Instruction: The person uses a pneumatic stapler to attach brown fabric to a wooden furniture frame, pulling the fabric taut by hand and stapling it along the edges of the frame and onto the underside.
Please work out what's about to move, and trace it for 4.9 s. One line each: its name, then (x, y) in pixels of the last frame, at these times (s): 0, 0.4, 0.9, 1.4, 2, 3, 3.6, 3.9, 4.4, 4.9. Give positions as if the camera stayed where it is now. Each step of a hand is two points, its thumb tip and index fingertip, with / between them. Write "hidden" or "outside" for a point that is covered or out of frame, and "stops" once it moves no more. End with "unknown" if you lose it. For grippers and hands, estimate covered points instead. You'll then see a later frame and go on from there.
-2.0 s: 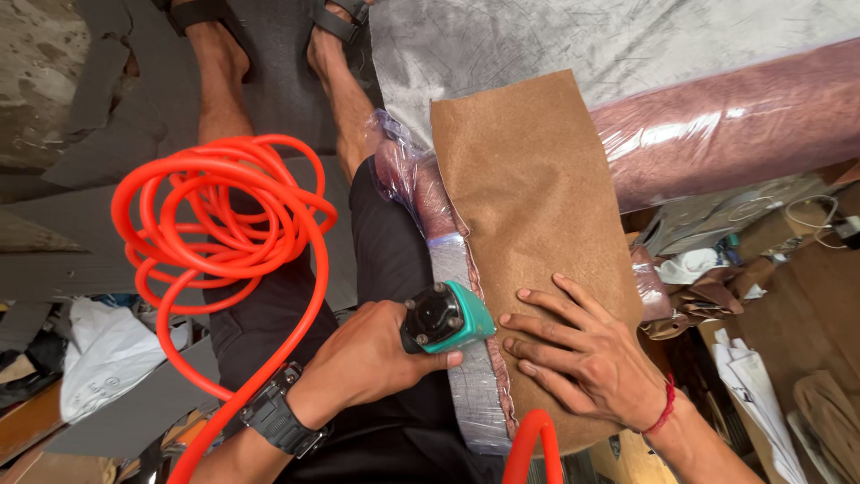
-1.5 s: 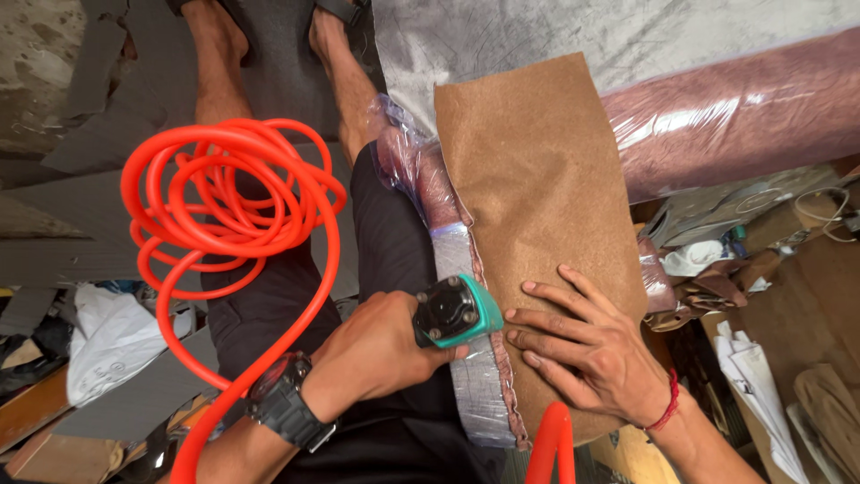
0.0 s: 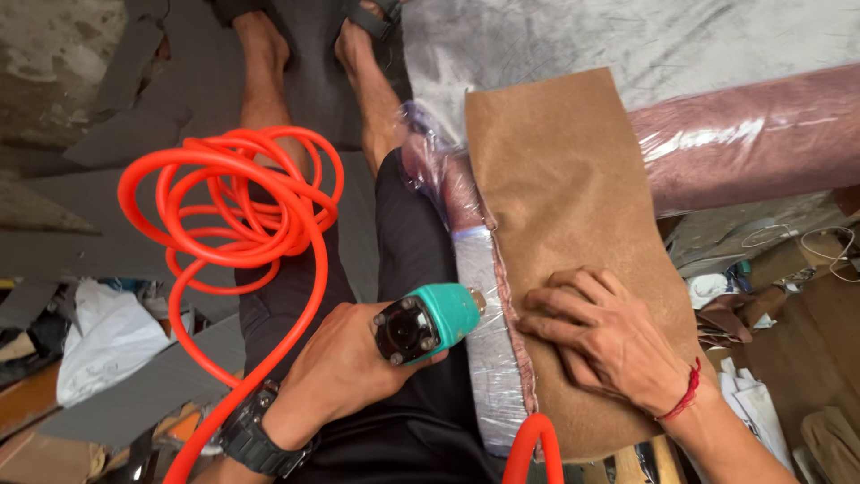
teal pneumatic stapler: (427, 323) (429, 332) (370, 293) (331, 291) (329, 281) (322, 281) (270, 231) (300, 227) (346, 268) (352, 262)
brown fabric piece: (571, 249) (555, 250) (505, 250) (434, 262) (417, 228) (363, 185) stops
coiled orange air hose: (231, 204) (229, 206) (179, 184) (155, 185) (159, 171) (145, 157) (81, 106) (112, 125) (152, 136) (157, 132)
plastic-wrapped upholstered furniture frame: (679, 141) (679, 141) (679, 141) (679, 141) (679, 141) (603, 135) (609, 135) (616, 144) (626, 136) (627, 139)
left hand: (442, 359)/(423, 341) (442, 365)/(428, 338) (397, 329)/(382, 305) (363, 319)/(334, 315) (361, 308)/(334, 304) (307, 308)/(317, 269) (258, 269)/(269, 228) (303, 253)/(298, 234) (341, 294)/(342, 266) (345, 290)/(346, 259)
right hand: (562, 338)/(521, 316) (594, 315)/(603, 273) (478, 407)/(485, 372) (397, 386)/(403, 340) (476, 386)/(478, 342) (532, 301)/(605, 227) (530, 311)/(586, 230) (524, 309)/(583, 232) (529, 317)/(585, 226) (529, 321)/(581, 229)

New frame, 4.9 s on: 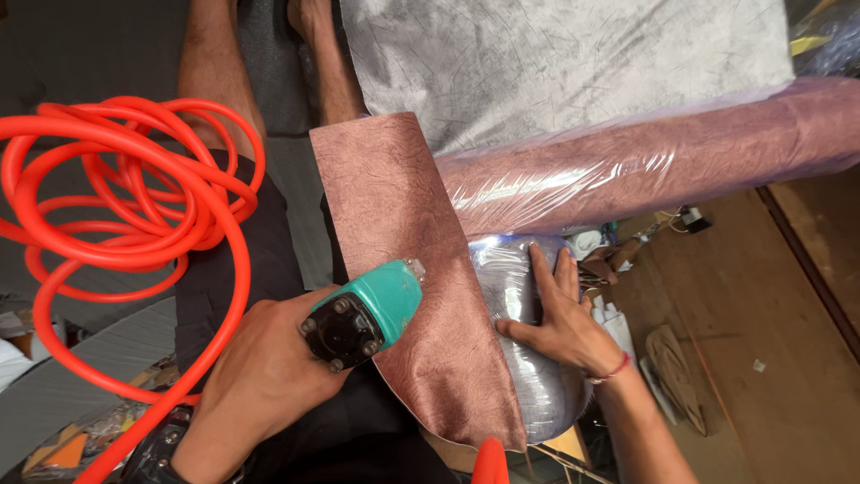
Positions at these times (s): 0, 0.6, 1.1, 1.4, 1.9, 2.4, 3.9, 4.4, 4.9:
teal pneumatic stapler: (364, 313) (363, 307) (361, 298) (360, 300) (369, 300) (381, 296) (272, 313) (222, 295) (224, 293)
brown fabric piece: (417, 255) (417, 255) (417, 255) (417, 255) (417, 255) (417, 255) (461, 310) (594, 373) (600, 337)
coiled orange air hose: (124, 188) (127, 187) (130, 179) (132, 173) (162, 183) (183, 192) (4, 230) outside outside
plastic-wrapped upholstered furniture frame: (578, 168) (578, 171) (581, 171) (608, 172) stops
left hand: (364, 344)/(356, 309) (361, 339)/(357, 299) (355, 332)/(353, 293) (352, 336)/(352, 296) (363, 329)/(358, 302) (381, 327)/(374, 294) (318, 347)/(260, 342) (267, 345)/(213, 314) (258, 337)/(213, 306)
right hand: (499, 330)/(538, 245) (504, 339)/(539, 243) (503, 341)/(541, 245) (529, 360)/(522, 323) (537, 366)/(511, 351) (538, 360)/(511, 350) (428, 426)/(434, 409) (603, 346)/(598, 341) (643, 314)/(657, 324)

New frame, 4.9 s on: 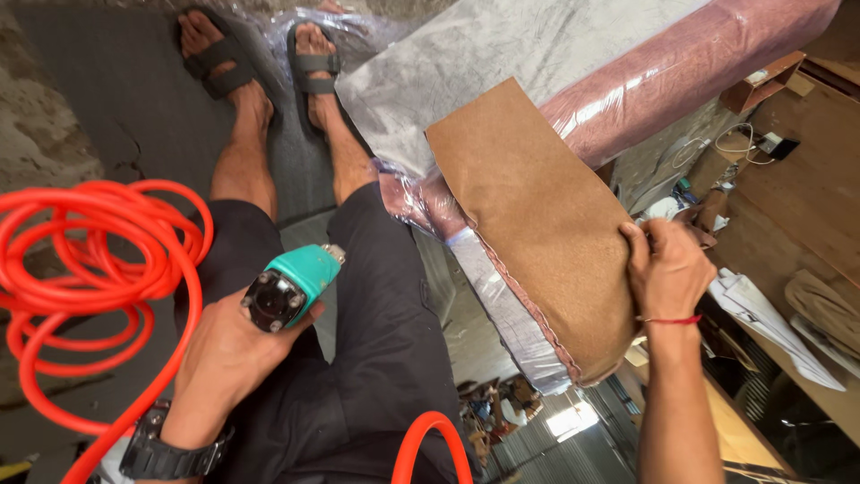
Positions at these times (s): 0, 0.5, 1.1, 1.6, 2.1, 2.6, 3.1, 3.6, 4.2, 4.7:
teal pneumatic stapler: (292, 286) (301, 281) (264, 286) (277, 280) (262, 282) (300, 291) (311, 293) (314, 282) (368, 285) (393, 302)
brown fabric piece: (540, 229) (538, 214) (543, 210) (533, 210) (519, 224) (451, 276) (451, 282) (529, 289) (545, 233) (518, 236)
coiled orange air hose: (97, 262) (90, 245) (43, 267) (63, 263) (35, 263) (101, 261) (128, 267) (121, 252) (171, 248) (207, 274)
plastic-wrapped upholstered furniture frame: (605, 105) (605, 105) (586, 99) (585, 98) (600, 118) stops
left hand: (318, 308)/(289, 301) (321, 302)/(303, 293) (284, 305)/(270, 286) (295, 302)/(281, 283) (283, 311)/(266, 294) (321, 313)/(303, 300) (334, 314)/(310, 306) (340, 300)/(315, 291) (388, 305)/(367, 291) (397, 324)/(389, 306)
right hand: (629, 223)/(647, 227) (517, 290)/(521, 287) (520, 283)/(530, 282) (520, 272)/(527, 274) (589, 312)/(596, 294) (446, 370)/(440, 348) (446, 377)/(444, 362) (593, 303)/(592, 294) (639, 236)/(645, 236) (573, 332)/(577, 325)

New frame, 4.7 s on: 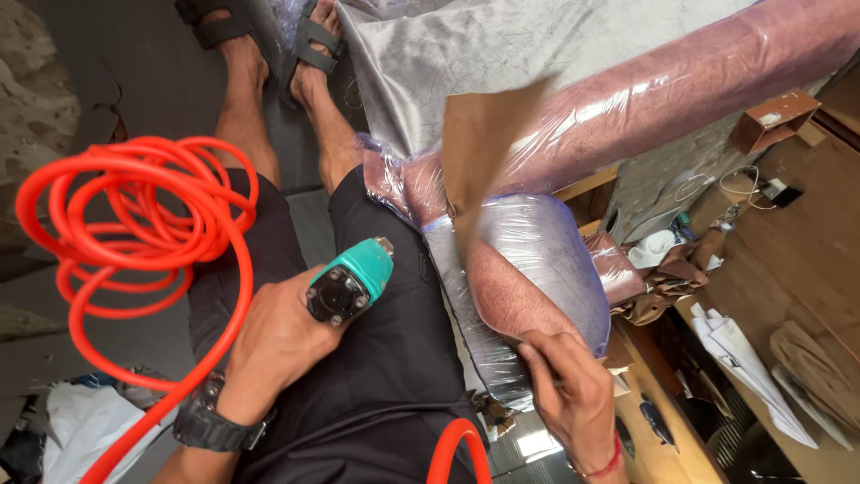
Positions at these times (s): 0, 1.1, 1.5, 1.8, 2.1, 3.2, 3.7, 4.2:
teal pneumatic stapler: (349, 281) (386, 302) (420, 329) (424, 329) (431, 324) (466, 319) (477, 317) (485, 307)
brown fabric piece: (494, 229) (521, 225) (517, 224) (514, 220) (514, 226) (515, 218) (515, 217) (520, 199)
coiled orange air hose: (137, 215) (178, 241) (210, 236) (216, 242) (231, 239) (274, 245) (278, 240) (268, 227)
left hand: (349, 304)/(344, 284) (387, 327)/(378, 309) (418, 354)/(411, 340) (423, 353)/(415, 336) (434, 352)/(423, 339) (486, 348)/(462, 343) (487, 343)/(466, 339) (478, 341)/(463, 326)
right hand: (540, 340)/(545, 333) (527, 330)/(526, 260) (517, 324)/(523, 264) (516, 324)/(526, 263) (532, 348)/(546, 278) (519, 312)/(531, 272) (526, 304)/(532, 273) (498, 333)/(477, 293)

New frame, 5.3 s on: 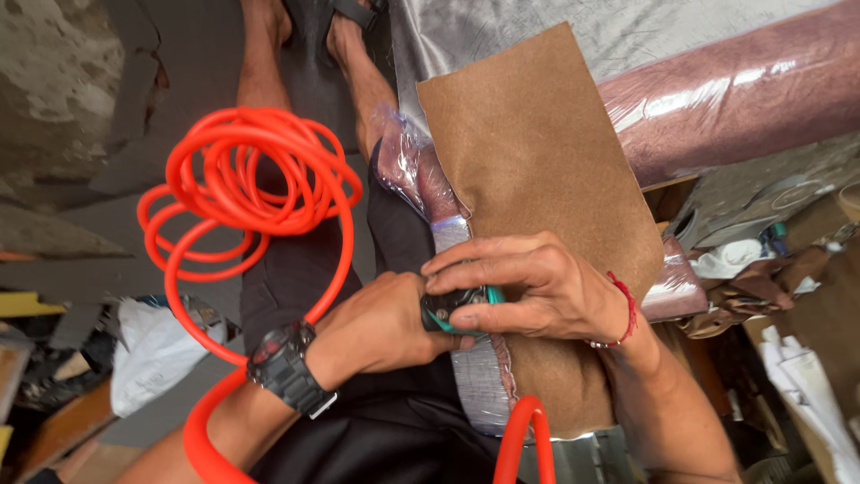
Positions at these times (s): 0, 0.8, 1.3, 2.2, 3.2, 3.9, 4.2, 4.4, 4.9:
teal pneumatic stapler: (460, 305) (428, 310) (450, 336) (459, 345) (450, 321) (454, 309) (447, 305) (445, 299) (452, 303)
coiled orange air hose: (253, 181) (220, 190) (237, 205) (235, 192) (246, 186) (231, 161) (236, 171) stops
left hand: (468, 347)/(437, 322) (436, 354)/(421, 332) (463, 379)/(453, 353) (450, 370)/(440, 359) (462, 359)/(447, 341) (457, 347)/(443, 329) (454, 342)/(445, 318) (453, 337)/(442, 317) (464, 331)/(434, 325)
right hand: (460, 325)/(439, 288) (501, 322)/(480, 255) (530, 316)/(505, 266) (514, 296)/(475, 270) (531, 335)/(521, 314) (534, 329)/(530, 292) (533, 336)/(519, 295) stops

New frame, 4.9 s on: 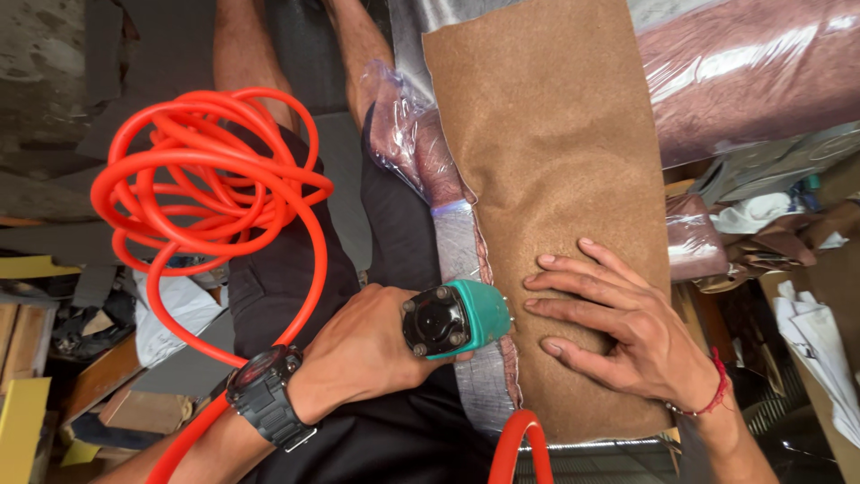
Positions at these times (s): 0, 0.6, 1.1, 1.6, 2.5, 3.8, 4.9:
teal pneumatic stapler: (456, 319) (450, 309) (417, 303) (388, 357) (323, 321) (446, 296) (428, 289)
brown fabric piece: (558, 208) (555, 207) (542, 207) (537, 217) (508, 234) (542, 203) (547, 214)
coiled orange air hose: (208, 181) (186, 167) (168, 182) (121, 219) (57, 240) (226, 211) (219, 212)
plastic-wrapped upholstered furniture frame: (692, 81) (692, 81) (692, 81) (692, 81) (698, 56) (675, 81) (675, 81)
left hand: (469, 354)/(436, 342) (460, 353)/(452, 318) (429, 341)/(410, 320) (361, 389)/(373, 327) (312, 371)/(332, 329) (458, 335)/(442, 314) (441, 327)/(424, 314)
right hand: (551, 349)/(535, 310) (545, 344)/(530, 305) (521, 328)/(518, 308) (497, 324)/(501, 306) (481, 305)/(497, 253) (539, 302)/(529, 258) (572, 283)/(560, 237)

